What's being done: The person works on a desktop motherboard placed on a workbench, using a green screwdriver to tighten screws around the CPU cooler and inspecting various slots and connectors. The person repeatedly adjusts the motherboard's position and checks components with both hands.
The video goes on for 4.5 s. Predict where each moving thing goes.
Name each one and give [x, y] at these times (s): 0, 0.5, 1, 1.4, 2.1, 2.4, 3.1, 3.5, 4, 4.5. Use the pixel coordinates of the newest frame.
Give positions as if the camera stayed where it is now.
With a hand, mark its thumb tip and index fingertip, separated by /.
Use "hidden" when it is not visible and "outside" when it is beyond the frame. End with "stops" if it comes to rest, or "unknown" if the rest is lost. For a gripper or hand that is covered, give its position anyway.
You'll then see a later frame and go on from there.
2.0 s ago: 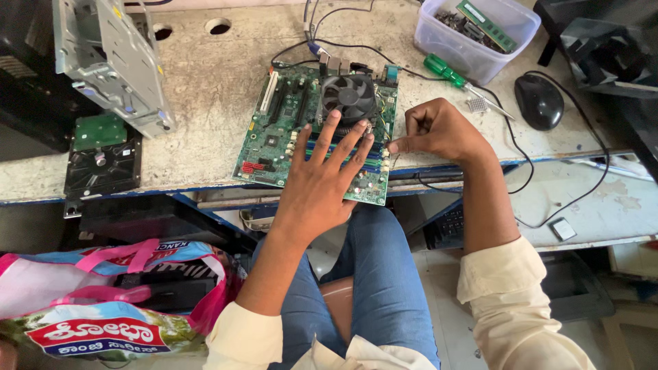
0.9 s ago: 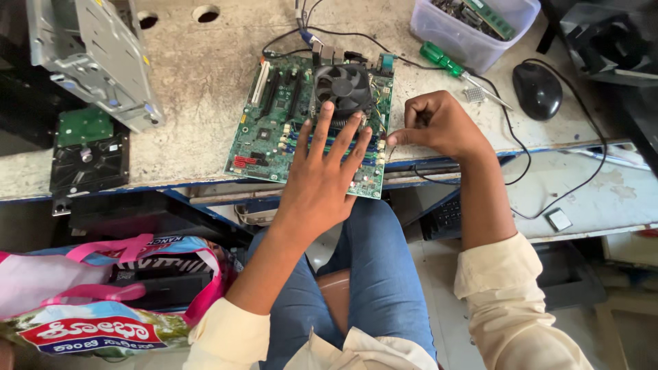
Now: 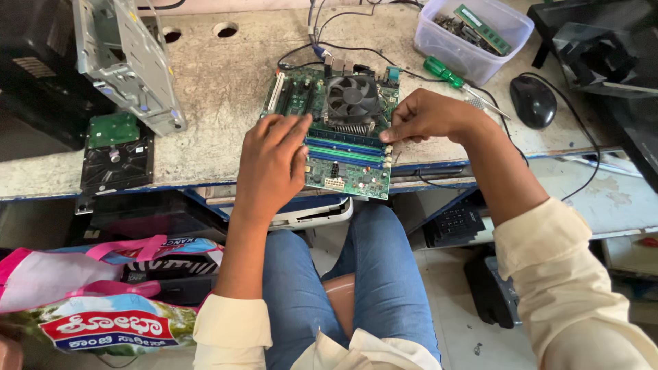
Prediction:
left hand: [303, 149]/[307, 120] [307, 150]/[313, 123] [309, 147]/[315, 126] [310, 146]/[314, 127] [305, 151]/[311, 131] [305, 151]/[306, 123] [364, 195]/[373, 140] [356, 183]/[374, 138] [366, 167]/[372, 136] [361, 162]/[367, 135]
right hand: [384, 141]/[404, 145] [385, 142]/[396, 139] [382, 143]/[401, 138] [382, 144]/[398, 139] [387, 141]/[389, 140] [396, 150]/[394, 141] [393, 142]/[399, 138] [405, 148]/[394, 130] [392, 165]/[382, 134] [385, 158]/[381, 134]

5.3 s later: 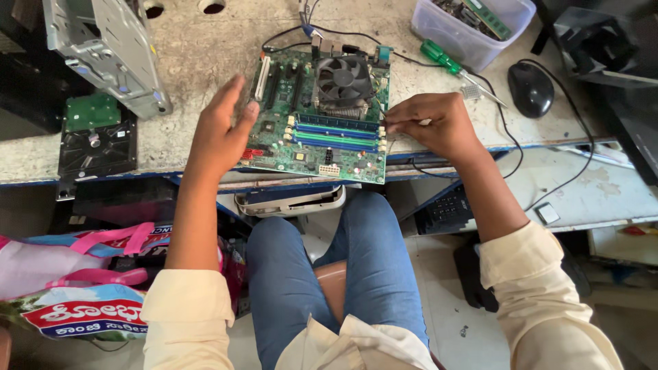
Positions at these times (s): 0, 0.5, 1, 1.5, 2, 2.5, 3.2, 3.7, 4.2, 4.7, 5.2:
green motherboard with CPU fan: [316, 114] [316, 114] [316, 114] [316, 114] [316, 114] [316, 114] [311, 93] [306, 94] stops
green-handled screwdriver: [458, 70] [458, 70] [458, 70] [450, 62] [493, 40] [474, 87] [413, 91] [395, 100] [388, 104] [384, 115] [389, 104]
left hand: [259, 103]/[247, 75] [265, 110]/[254, 86] [242, 97]/[244, 84] [231, 91]/[237, 89] [231, 91]/[232, 90] [349, 186]/[329, 138] [334, 155]/[322, 121] [328, 154]/[319, 120] [326, 153]/[317, 120] [327, 151]/[317, 119] [377, 131]/[385, 125]
right hand: [394, 126]/[390, 118] [394, 120]/[388, 113] [408, 140]/[408, 136] [450, 70]/[455, 59] [492, 40]/[493, 37] [467, 92]/[560, 24] [413, 93]/[451, 25] [394, 107]/[421, 45] [387, 112]/[413, 56] [368, 128]/[402, 81] [387, 84]/[398, 71]

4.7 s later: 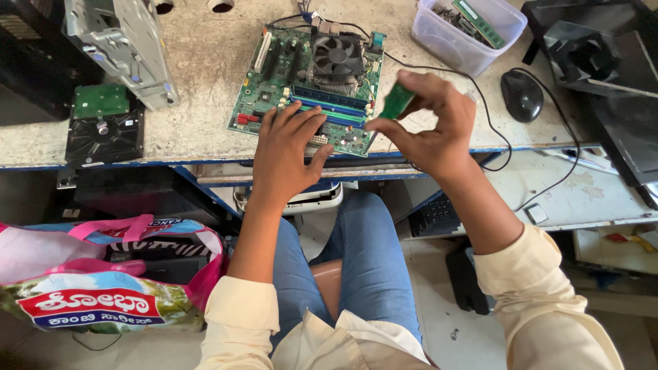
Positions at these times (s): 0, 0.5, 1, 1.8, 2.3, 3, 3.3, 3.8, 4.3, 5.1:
green-handled screwdriver: [388, 113] [393, 104] [391, 111] [388, 99] [390, 99] [401, 97] [430, 118] [459, 100] [355, 96] [262, 76]
left hand: [330, 147]/[322, 116] [380, 129]/[387, 124] [386, 137]/[390, 128] [384, 138]/[381, 129] [383, 139]/[370, 139] [360, 157]/[364, 144] [363, 156]/[363, 153] [340, 140]/[335, 135] [207, 129]/[198, 114] [273, 117]/[273, 105]
right hand: [374, 124]/[408, 79] [396, 79]/[406, 68] [381, 109]/[377, 89] [383, 118]/[378, 88] [378, 114]/[378, 85] [387, 106]/[397, 45] [430, 113]/[460, 76] [490, 88]/[504, 80] [364, 82]/[394, 46] [251, 83]/[232, 28]

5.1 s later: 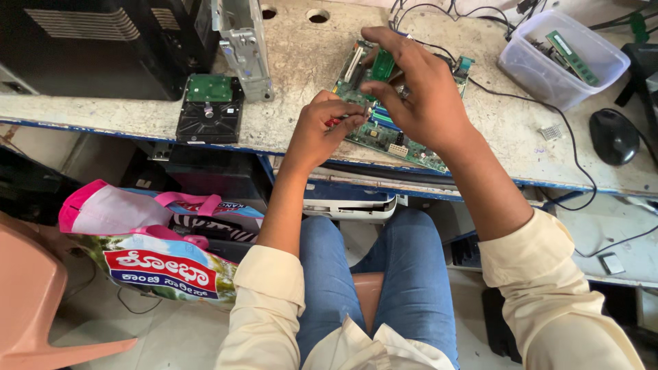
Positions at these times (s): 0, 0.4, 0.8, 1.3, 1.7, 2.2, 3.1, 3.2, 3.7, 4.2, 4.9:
green-handled screwdriver: [377, 82] [376, 80] [363, 87] [366, 83] [359, 80] [353, 75] [365, 66] [361, 77] [445, 73] [485, 98] [526, 93]
black plastic fan shroud: outside outside outside outside outside outside [586, 44] stops
left hand: [363, 122]/[364, 111] [367, 121]/[369, 114] [366, 121]/[373, 120] [369, 125]/[367, 116] [371, 122]/[363, 115] [366, 118]/[360, 111] [368, 128]/[354, 114] [358, 124]/[351, 108] [353, 140]/[353, 131] [292, 120]/[288, 116] [453, 164]/[410, 103]
right hand: [364, 87]/[370, 36] [354, 76]/[367, 42] [379, 85]/[351, 68] [357, 109]/[349, 31] [651, 165]/outside outside [343, 55]/[363, 38] [348, 50]/[366, 37] [491, 25]/[488, 33] [544, 91]/[527, 100] [577, 106]/[553, 104]

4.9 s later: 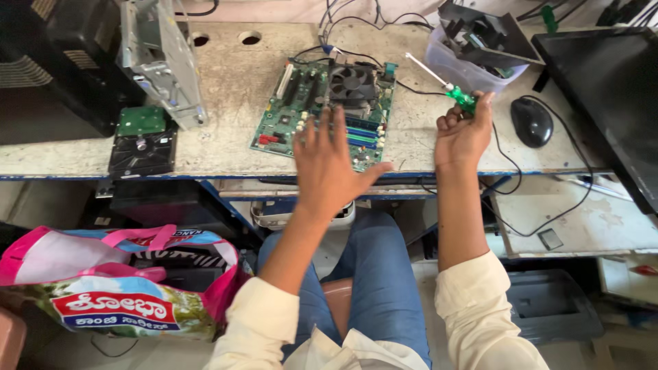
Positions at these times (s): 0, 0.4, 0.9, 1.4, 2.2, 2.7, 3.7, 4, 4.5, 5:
green-handled screwdriver: [449, 88] [448, 88] [440, 95] [438, 106] [391, 103] [394, 100] [391, 112] [386, 99] [401, 102] [437, 106]
left hand: [387, 165]/[336, 112] [350, 178]/[343, 119] [271, 154]/[298, 114] [341, 138]/[352, 114] [336, 138]/[352, 127] [345, 134]/[352, 125] [384, 130]/[382, 123] [387, 131]/[384, 124] [363, 154]/[370, 140] [366, 158]/[367, 150]
right hand: [495, 95]/[475, 96] [494, 96]/[474, 96] [492, 96]/[473, 98] [477, 87]/[484, 57] [405, 71]/[404, 46] [381, 64]/[413, 46] [378, 92]/[398, 80] [376, 120]/[370, 88] [394, 95]/[415, 47] [462, 90]/[486, 65]

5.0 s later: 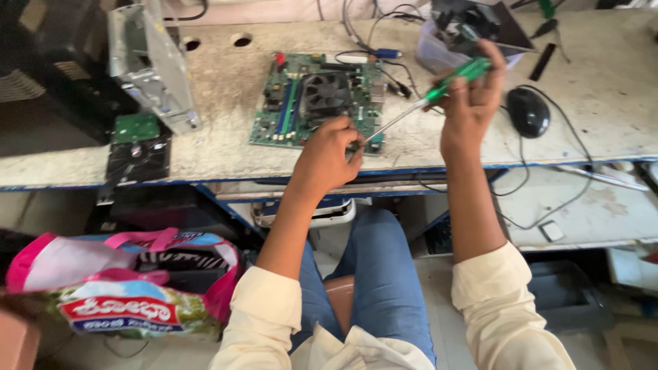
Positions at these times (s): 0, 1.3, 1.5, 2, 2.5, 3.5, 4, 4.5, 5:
green motherboard with CPU fan: [320, 103] [320, 103] [322, 97] [328, 115] [314, 110] stops
green-handled screwdriver: [431, 97] [435, 98] [439, 98] [445, 97] [441, 100] [387, 91] [366, 88] [394, 84] [377, 80]
left hand: [360, 153]/[360, 145] [361, 111]/[295, 69] [361, 101]/[306, 58] [340, 119]/[308, 77] [287, 119]/[295, 65] [323, 154]/[334, 125] [324, 154]/[335, 129] [333, 147]/[334, 130] [332, 121]/[333, 118]
right hand: [456, 78]/[480, 51] [465, 80]/[474, 69] [468, 81]/[475, 70] [475, 83]/[482, 71] [456, 87]/[491, 63] [380, 96]/[406, 48] [342, 95]/[357, 57] [426, 39]/[417, 29] [385, 59]/[377, 30]

